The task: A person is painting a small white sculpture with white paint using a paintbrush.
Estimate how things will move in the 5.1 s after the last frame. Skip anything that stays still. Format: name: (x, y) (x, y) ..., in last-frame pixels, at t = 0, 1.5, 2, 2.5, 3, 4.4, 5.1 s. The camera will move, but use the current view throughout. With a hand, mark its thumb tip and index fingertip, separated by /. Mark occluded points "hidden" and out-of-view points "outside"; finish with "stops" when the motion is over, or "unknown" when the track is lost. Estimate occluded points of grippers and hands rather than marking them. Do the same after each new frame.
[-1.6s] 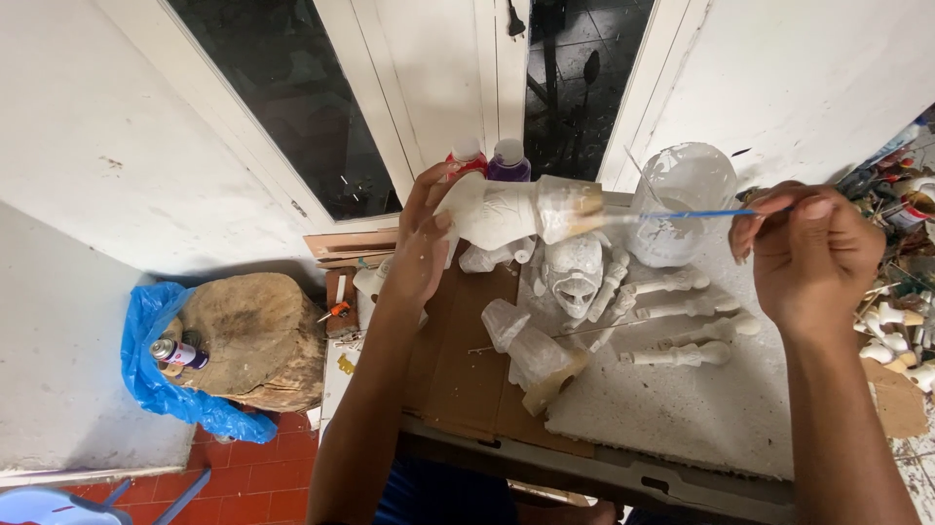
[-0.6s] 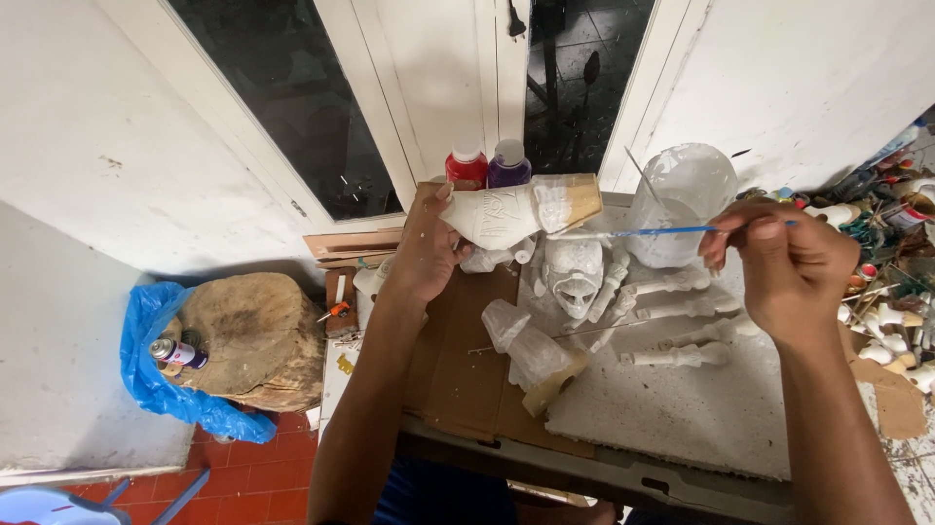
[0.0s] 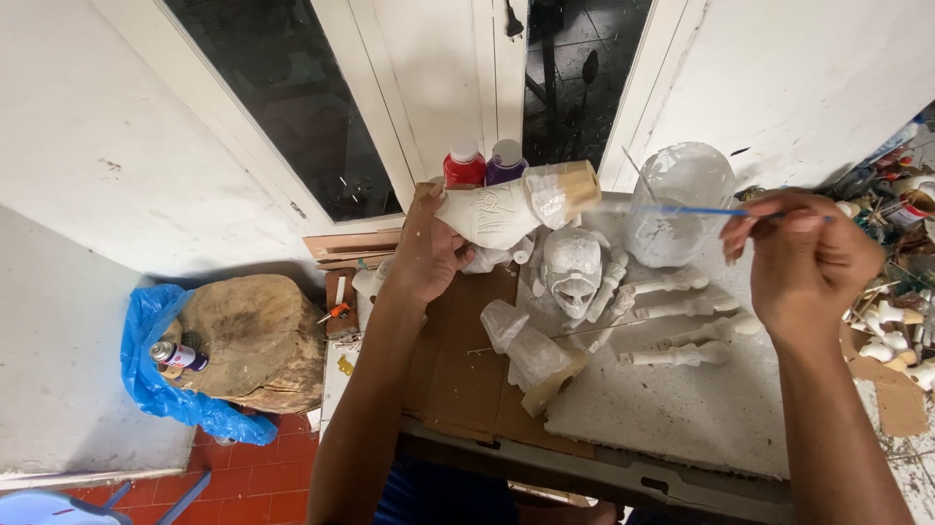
white carved wooden torso sculpture: (519, 204) (515, 206) (512, 207) (511, 206) (520, 211) (583, 236) (585, 228)
blue-handled paintbrush: (687, 210) (700, 216) (709, 223) (708, 217) (711, 195) (660, 154) (659, 152)
left hand: (443, 191)/(442, 200) (444, 205)/(454, 173) (453, 231)/(444, 172) (455, 237)/(441, 174) (477, 263)/(456, 186) (553, 329)/(524, 247) (543, 312)/(514, 224)
right hand: (794, 215)/(748, 211) (808, 215)/(758, 212) (814, 214)/(764, 217) (806, 215)/(761, 211) (810, 208)/(768, 199) (725, 197)/(698, 166) (727, 200)/(704, 166)

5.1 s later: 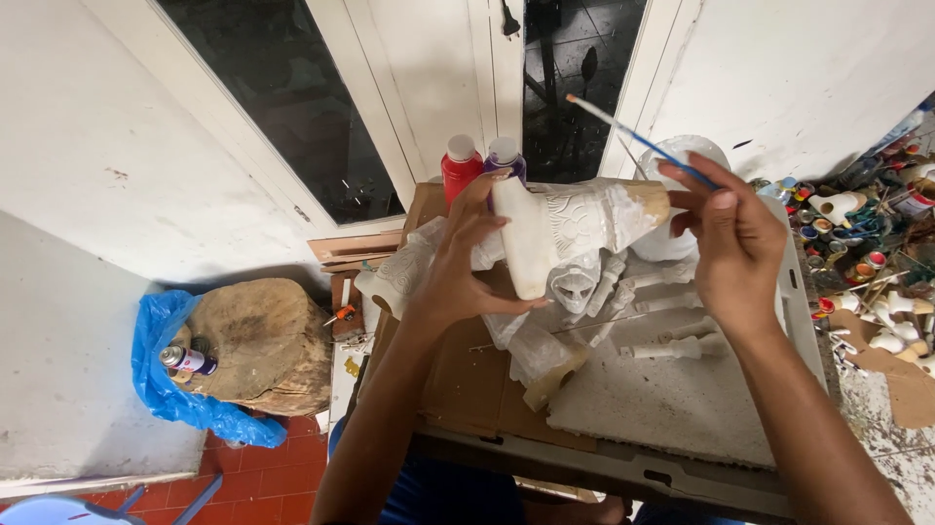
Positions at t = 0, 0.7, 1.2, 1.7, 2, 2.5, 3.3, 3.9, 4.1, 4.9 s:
white carved wooden torso sculpture: (579, 223) (559, 200) (542, 185) (542, 183) (543, 182) (541, 183) (541, 180) (538, 177) (536, 175) (530, 173)
blue-handled paintbrush: (650, 146) (680, 153) (731, 193) (729, 201) (746, 193) (712, 215) (713, 212) (710, 214) (729, 196) (786, 182)
left hand: (540, 307)/(508, 220) (523, 258)/(499, 199) (507, 240)/(487, 190) (504, 237)/(486, 188) (506, 237)/(489, 189) (505, 234)/(487, 189) (508, 242)/(487, 190) (505, 240)/(483, 187) stops
right hand: (718, 191)/(695, 159) (771, 226)/(740, 185) (828, 214)/(795, 203) (826, 226)/(790, 219) (851, 231)/(815, 215) (816, 237)/(774, 229) (821, 237)/(779, 231) (795, 231)/(771, 235) (830, 234)/(794, 222) (893, 192)/(838, 196)

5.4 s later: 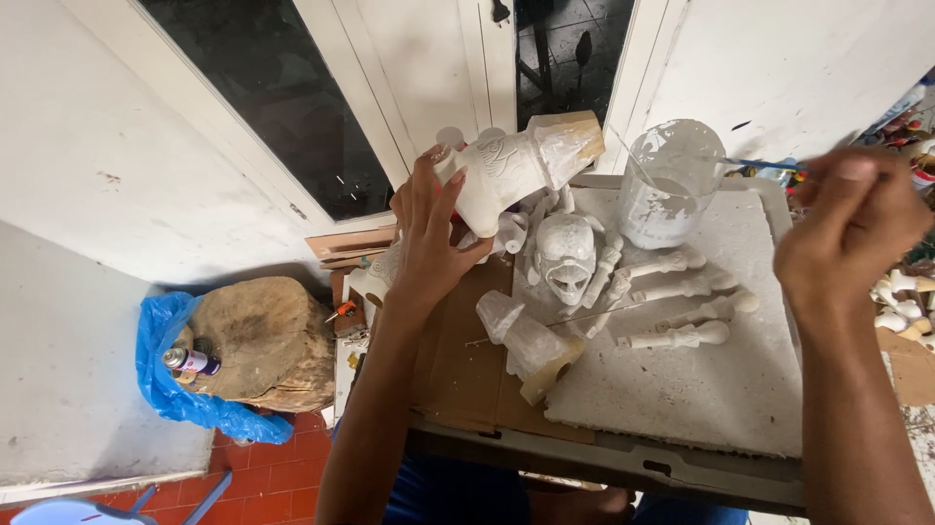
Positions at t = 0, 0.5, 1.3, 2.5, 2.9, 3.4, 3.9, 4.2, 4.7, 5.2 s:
blue-handled paintbrush: (774, 166) (709, 178) (710, 193) (711, 200) (695, 207) (706, 202) (713, 172) (711, 171) (690, 204) (715, 182)
left hand: (498, 228)/(464, 175) (501, 229)/(468, 177) (508, 233)/(461, 170) (510, 238)/(457, 168) (508, 238)/(453, 166) (512, 240)/(447, 165) (506, 241)/(438, 155) (503, 239)/(434, 152) (501, 242)/(439, 150) (491, 235)/(432, 153)
right hand: (861, 157)/(817, 169) (752, 163)/(725, 169) (816, 217)/(774, 215) (809, 237)/(767, 230) (767, 239)/(730, 235) (803, 231)/(754, 229) (800, 221)/(764, 204) (793, 217)/(761, 201) (756, 233)/(727, 228) (802, 214)/(763, 210)

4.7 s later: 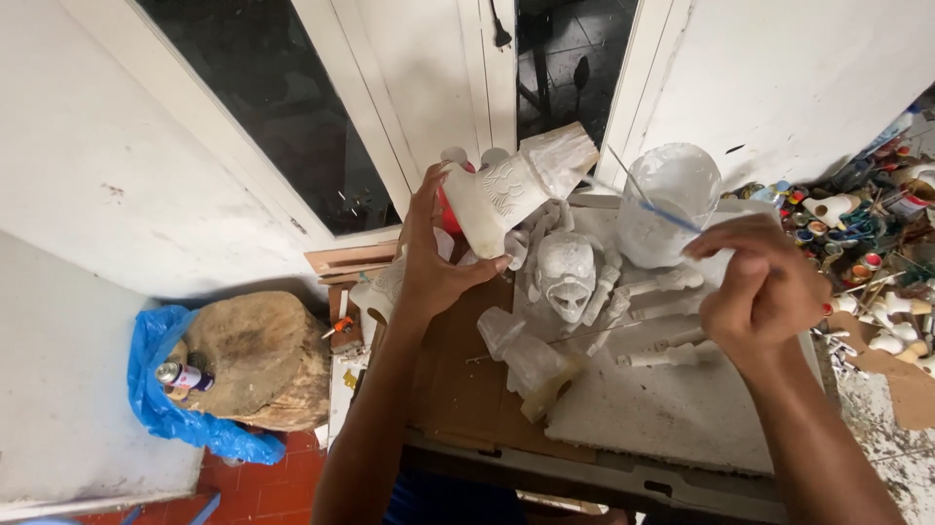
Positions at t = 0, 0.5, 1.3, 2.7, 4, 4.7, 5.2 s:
white carved wooden torso sculpture: (517, 185) (510, 179) (510, 177) (516, 207) stops
blue-handled paintbrush: (687, 225) (710, 204) (703, 195) (704, 218) (709, 235) (708, 234) (707, 225)
left hand: (503, 259)/(444, 170) (493, 252)/(436, 173) (479, 246)/(435, 171) (456, 233)/(448, 182) (439, 224)/(445, 185) (440, 218)/(448, 191) (435, 216)/(448, 193)
right hand: (751, 253)/(723, 248) (794, 236)/(757, 231) (785, 241)/(754, 226) (791, 246)/(752, 236) (819, 256)/(780, 249) (807, 254)/(772, 249) (805, 246)/(762, 240)

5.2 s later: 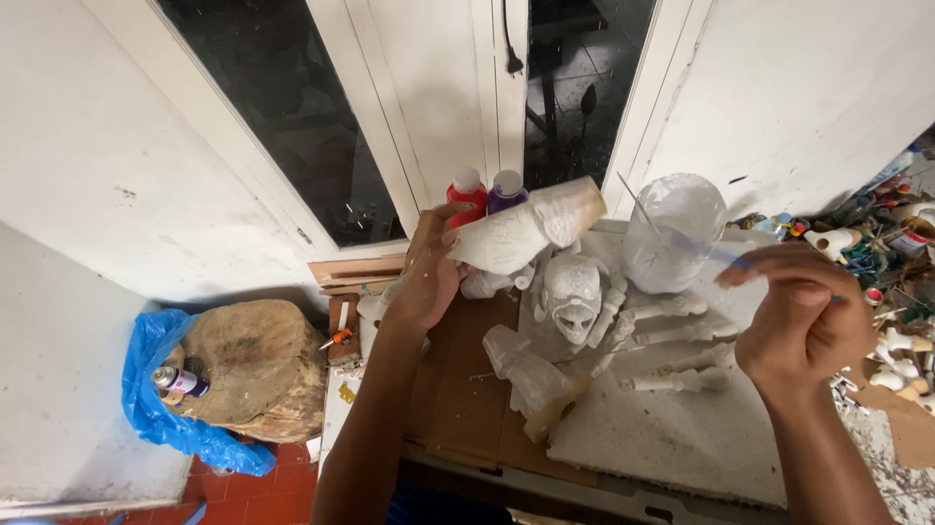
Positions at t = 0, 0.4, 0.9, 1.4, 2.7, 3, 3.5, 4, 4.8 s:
blue-handled paintbrush: (716, 254) (710, 265) (722, 242) (707, 267) (699, 236) (768, 216) (812, 206) (719, 226) (713, 249)
right hand: (810, 278)/(769, 270) (801, 282)/(762, 280) (816, 287)/(776, 266) (808, 284)/(763, 283) (717, 228)/(713, 228) (850, 212)/(806, 218) (922, 219)/(880, 223) (827, 255)/(789, 243) (797, 264)/(766, 259)

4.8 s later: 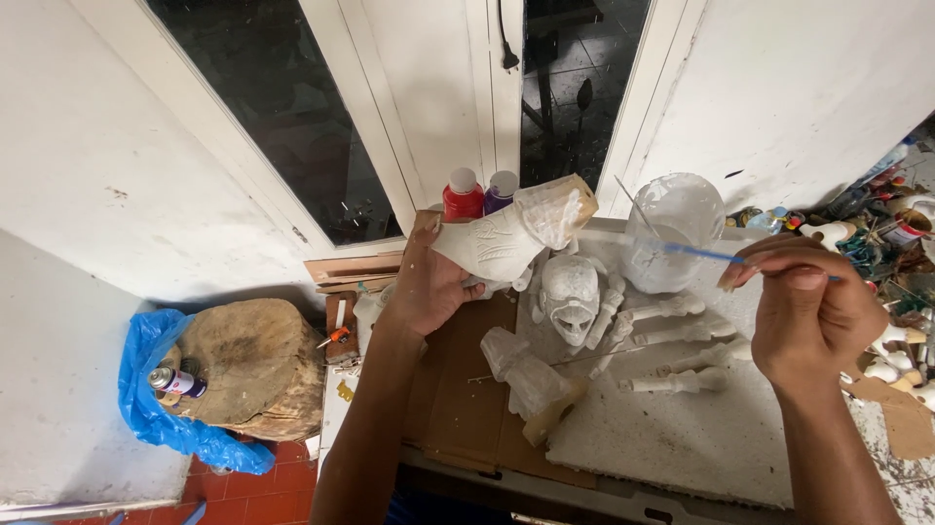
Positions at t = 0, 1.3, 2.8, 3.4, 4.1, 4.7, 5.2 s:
white carved wooden torso sculpture: (517, 230) (521, 234) (519, 228) (517, 225) (519, 227) (550, 277) (563, 288)
blue-handled paintbrush: (711, 254) (730, 251) (714, 254) (708, 254) (780, 245) (645, 203) (641, 204)
left hand: (438, 226)/(470, 220) (444, 225)/(482, 230) (438, 224)/(487, 231) (433, 221)/(491, 226) (435, 223)/(492, 232) (463, 236)/(516, 260) (467, 235)/(525, 260)
right hand: (797, 270)/(765, 264) (823, 272)/(785, 266) (803, 279)/(764, 272) (808, 272)/(766, 271) (877, 274)/(827, 262) (711, 294)/(697, 239) (692, 278)/(685, 226)

